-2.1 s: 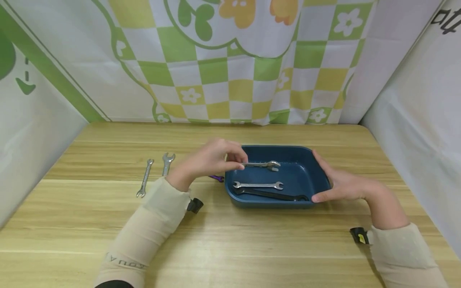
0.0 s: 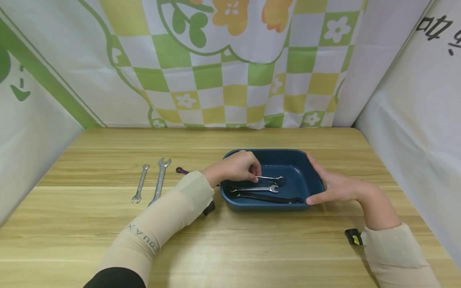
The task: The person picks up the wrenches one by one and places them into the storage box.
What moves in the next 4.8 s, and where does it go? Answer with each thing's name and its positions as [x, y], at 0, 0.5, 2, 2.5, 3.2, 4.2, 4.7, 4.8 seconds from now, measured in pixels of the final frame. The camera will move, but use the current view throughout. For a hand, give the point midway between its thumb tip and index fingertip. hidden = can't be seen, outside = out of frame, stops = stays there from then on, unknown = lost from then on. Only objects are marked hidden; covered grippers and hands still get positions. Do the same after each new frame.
left hand: [252, 179] [251, 182] [255, 181] [240, 169] [197, 168] [190, 175] stops

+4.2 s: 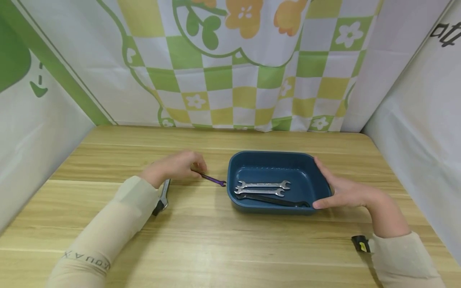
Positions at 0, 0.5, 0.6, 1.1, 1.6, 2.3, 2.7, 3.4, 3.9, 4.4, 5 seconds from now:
purple wrench: [205, 176] [205, 176] [205, 176] [205, 177] [207, 178] [199, 175] [200, 172] [207, 166] [220, 161] [243, 161] [261, 160]
left hand: [198, 175] [198, 177] [198, 177] [197, 177] [197, 179] [192, 176] [192, 175] [201, 168] [214, 164] [234, 164] [252, 164]

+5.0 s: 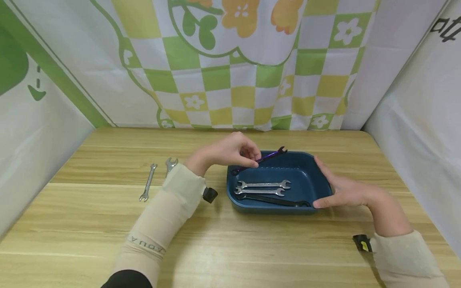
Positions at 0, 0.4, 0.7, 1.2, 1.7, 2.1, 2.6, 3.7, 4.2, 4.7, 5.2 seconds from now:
purple wrench: [259, 160] [267, 167] [267, 172] [266, 174] [264, 175] [263, 178] stops
large silver wrench: [171, 166] [171, 166] [171, 166] [171, 166] [171, 166] [171, 166] [171, 166] [171, 166] [171, 166] [171, 166] [168, 188]
left hand: [251, 164] [257, 171] [258, 175] [257, 176] [256, 177] [256, 178] [256, 180] [227, 167] [185, 169] [159, 175] [163, 180]

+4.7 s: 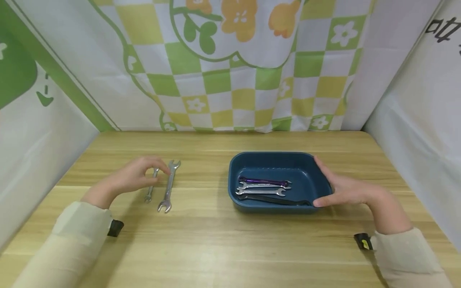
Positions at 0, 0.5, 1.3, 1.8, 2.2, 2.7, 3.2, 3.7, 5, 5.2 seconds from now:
large silver wrench: [170, 186] [169, 186] [180, 184] [182, 185] [182, 184] [182, 185] [181, 184] [185, 183] [184, 190] [183, 188]
left hand: [162, 177] [166, 181] [177, 187] [179, 189] [179, 187] [178, 188] [178, 182] [175, 181] [172, 193] [171, 192]

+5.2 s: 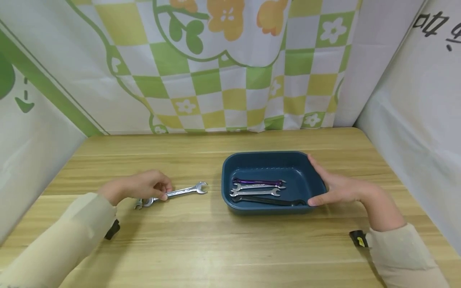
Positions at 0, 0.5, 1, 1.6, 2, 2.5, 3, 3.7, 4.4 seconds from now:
large silver wrench: [175, 193] [175, 185] [192, 169] [215, 159] [232, 157] [258, 153] [273, 163] [267, 176] [268, 178]
left hand: [163, 197] [166, 189] [181, 174] [204, 165] [220, 162] [244, 159] [256, 166] [254, 175] [254, 177]

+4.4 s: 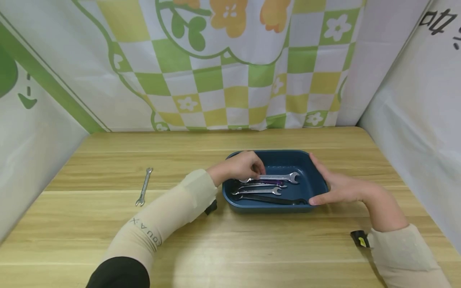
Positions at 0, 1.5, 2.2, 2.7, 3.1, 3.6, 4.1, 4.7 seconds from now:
small silver wrench: [145, 186] [145, 186] [145, 186] [145, 186] [140, 187] [149, 184] [156, 186] [156, 188]
left hand: [255, 176] [201, 157] [144, 170] [137, 181] [143, 185] [152, 185] [157, 186] [153, 188]

